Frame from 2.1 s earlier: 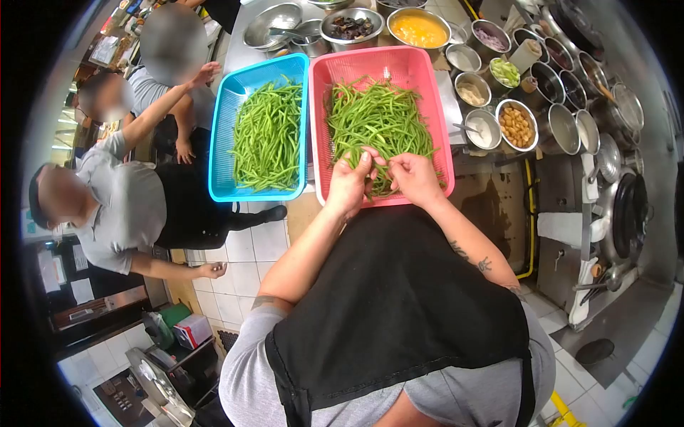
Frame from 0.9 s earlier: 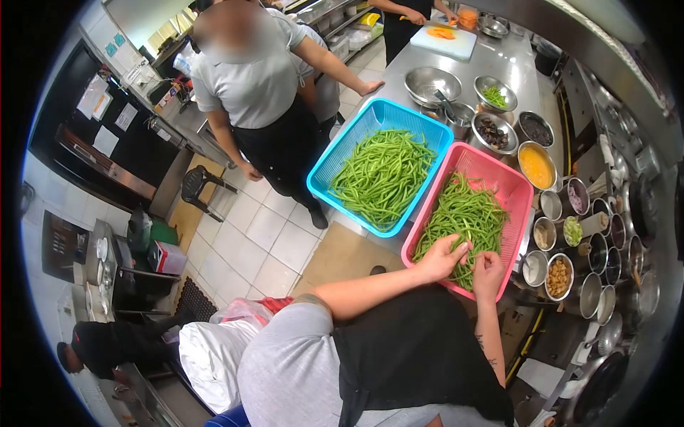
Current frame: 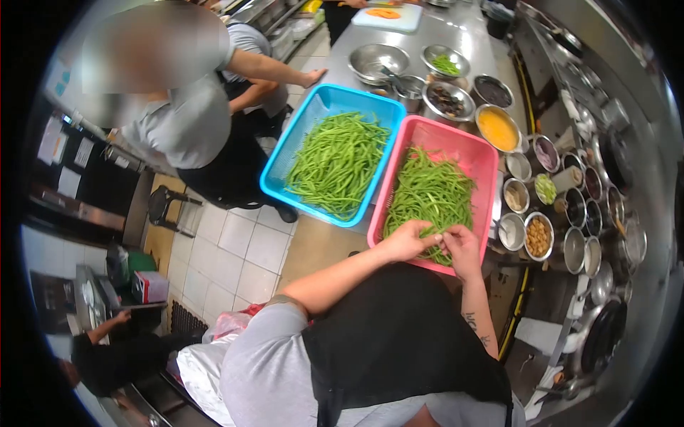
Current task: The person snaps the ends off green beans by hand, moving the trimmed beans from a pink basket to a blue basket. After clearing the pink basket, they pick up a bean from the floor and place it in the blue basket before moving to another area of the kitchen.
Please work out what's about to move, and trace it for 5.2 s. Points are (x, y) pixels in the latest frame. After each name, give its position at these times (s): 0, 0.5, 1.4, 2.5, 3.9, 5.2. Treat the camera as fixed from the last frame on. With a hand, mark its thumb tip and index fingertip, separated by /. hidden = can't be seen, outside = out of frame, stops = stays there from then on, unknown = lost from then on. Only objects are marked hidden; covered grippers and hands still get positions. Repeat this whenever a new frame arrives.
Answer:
small bunch of green beans: (433, 237) (430, 223) (355, 149) hidden hidden hidden
small bunch of green beans: hidden hidden hidden hidden (416, 224) (417, 196)
left hand: (441, 236)/(441, 239) (440, 228)/(433, 233) (370, 152)/(361, 143) (417, 217)/(415, 213) (410, 197)/(415, 203) (425, 196)/(420, 197)
right hand: (444, 235)/(444, 232) (455, 225)/(457, 220) (444, 234)/(452, 225) (445, 238)/(452, 228) (427, 250)/(425, 249) (450, 242)/(449, 243)

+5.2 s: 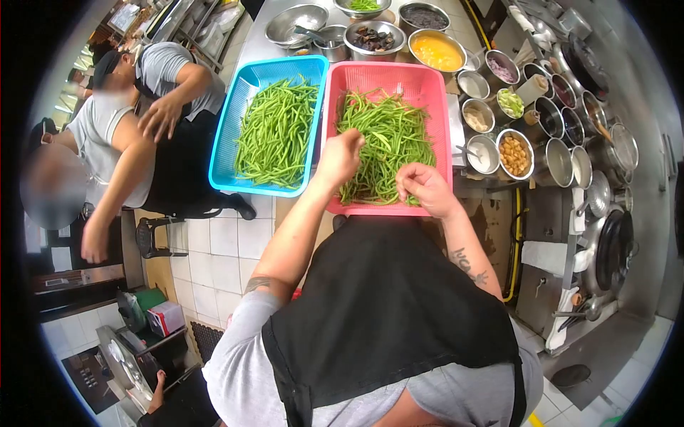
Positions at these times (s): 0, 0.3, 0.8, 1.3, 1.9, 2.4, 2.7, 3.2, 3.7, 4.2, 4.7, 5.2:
small bunch of green beans: (355, 143) (366, 164) (362, 150) (363, 160) (372, 166) (378, 171) (379, 166) (345, 138) (352, 154) (346, 150) stops
left hand: (363, 140)/(359, 142) (374, 164)/(363, 161) (380, 157)/(381, 159) (372, 168)/(368, 166) (378, 171)/(372, 171) (379, 179)/(372, 177) (387, 172)/(380, 171) (355, 131)/(358, 138) (357, 134)/(361, 139) (352, 140)/(355, 145) (340, 139)/(341, 145) (350, 147)/(347, 147)
right hand: (402, 182)/(402, 183) (409, 170)/(409, 162) (403, 153)/(401, 136) (388, 165)/(387, 161) (399, 158)/(401, 153) (388, 172)/(392, 171) (409, 151)/(410, 148) (378, 181)/(378, 180) (378, 189)/(379, 188) (381, 174)/(379, 168) (368, 187)/(364, 181) (371, 178)/(371, 178)

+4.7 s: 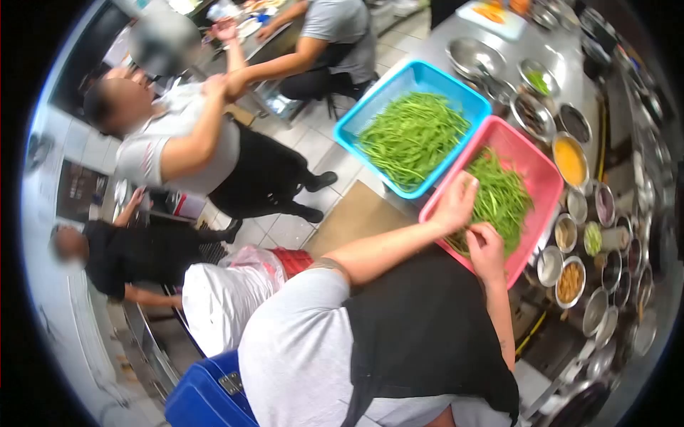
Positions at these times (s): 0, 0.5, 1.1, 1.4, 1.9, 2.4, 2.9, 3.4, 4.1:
small bunch of green beans: (468, 197) (475, 199) (476, 193) (472, 192) (438, 138) hidden hidden hidden hidden
pile of untrimmed green beans: (494, 201) (494, 201) (494, 201) (494, 201) (494, 201) (485, 214) (481, 224) stops
left hand: (475, 183)/(471, 187) (483, 196)/(480, 194) (485, 189)/(484, 190) (480, 187)/(480, 194) (448, 132)/(443, 137) (473, 136)/(476, 118) (500, 192)/(495, 175) (482, 217)/(487, 193) (479, 206)/(481, 200)
right hand: (469, 233)/(469, 227) (475, 228)/(475, 229) (470, 234)/(470, 237) (474, 237)/(475, 237) (500, 183)/(503, 180) (481, 177)/(487, 164) (504, 183)/(512, 177) (483, 211)/(494, 198) (490, 227)/(494, 219)

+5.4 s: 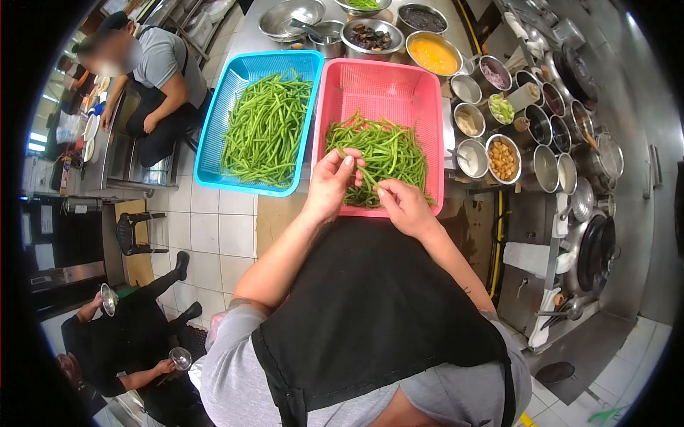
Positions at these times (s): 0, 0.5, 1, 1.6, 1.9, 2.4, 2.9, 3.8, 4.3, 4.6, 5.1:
small bunch of green beans: (362, 172) (374, 189) (404, 195) (420, 178) (408, 149) (381, 155) (372, 152) (367, 175) (359, 191) (352, 192) (342, 183)
left hand: (352, 156)/(359, 155) (375, 172)/(380, 186) (407, 191)/(399, 198) (423, 177)/(419, 177) (405, 152)/(407, 144) (386, 159)/(382, 154) (385, 157)/(378, 162) (363, 158)/(362, 165) (359, 168)/(364, 173) (353, 171)/(359, 174) (349, 167)/(350, 167)
right hand: (381, 194)/(380, 189) (408, 170)/(409, 169) (417, 194)/(417, 193) (427, 178)/(426, 186) (437, 200)/(436, 208) (410, 178)/(410, 174) (409, 167)/(407, 164) (388, 189)/(387, 184) (385, 195)/(373, 194) (374, 199)/(365, 199) (380, 166)/(375, 164)

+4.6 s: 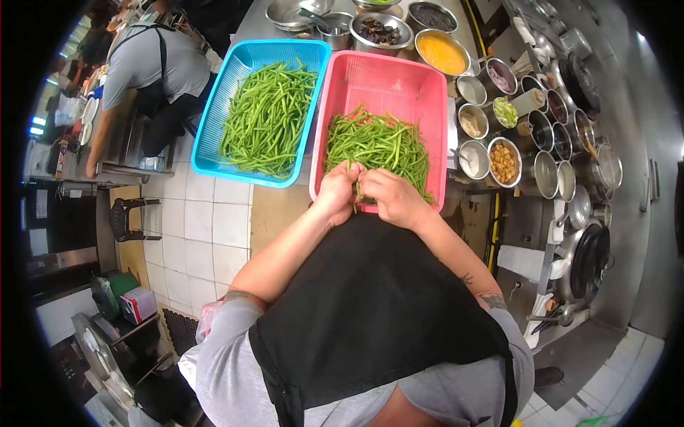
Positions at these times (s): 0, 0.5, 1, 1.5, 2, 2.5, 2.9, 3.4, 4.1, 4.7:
small bunch of green beans: (354, 187) (344, 177) (348, 186) (350, 172) (359, 181) (371, 187) (370, 190) (361, 157) (374, 159) (352, 127)
left hand: (356, 165)/(361, 169) (352, 161)/(353, 161) (351, 156)/(366, 163) (349, 146)/(363, 152) (371, 165)/(370, 173) (373, 186)/(371, 182) (365, 186)/(379, 181) (365, 158)/(366, 148) (393, 164)/(383, 174) (370, 126)/(371, 136)
right hand: (377, 195)/(367, 194) (384, 162)/(379, 159) (389, 156)/(392, 153) (391, 187)/(392, 186) (428, 158)/(425, 161) (389, 177)/(389, 172) (390, 184)/(389, 187) (401, 175)/(397, 179) (399, 167)/(399, 164) (381, 184)/(378, 177)

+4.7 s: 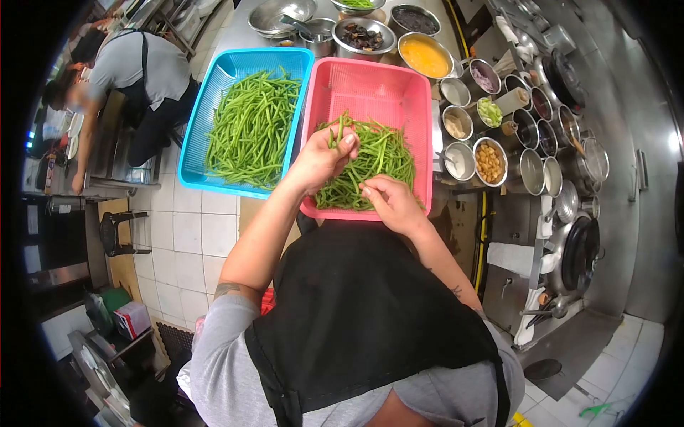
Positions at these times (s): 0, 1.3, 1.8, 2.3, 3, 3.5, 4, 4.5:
small bunch of green beans: (338, 137) (326, 142) (329, 159) (346, 196) (353, 198) (344, 174) (355, 181) (346, 179)
left hand: (355, 135)/(356, 145) (348, 147)/(344, 152) (345, 150)/(350, 158) (361, 175)/(366, 189) (367, 204)/(356, 206) (359, 162)/(353, 176) (358, 161)/(369, 169) (359, 154)/(366, 163)
right hand: (369, 192)/(364, 185) (365, 178)/(362, 175) (372, 174)/(373, 176) (375, 182)/(374, 181) (367, 204)/(365, 206) (377, 169)/(385, 177) (372, 198)/(374, 196) (382, 189)/(387, 190)

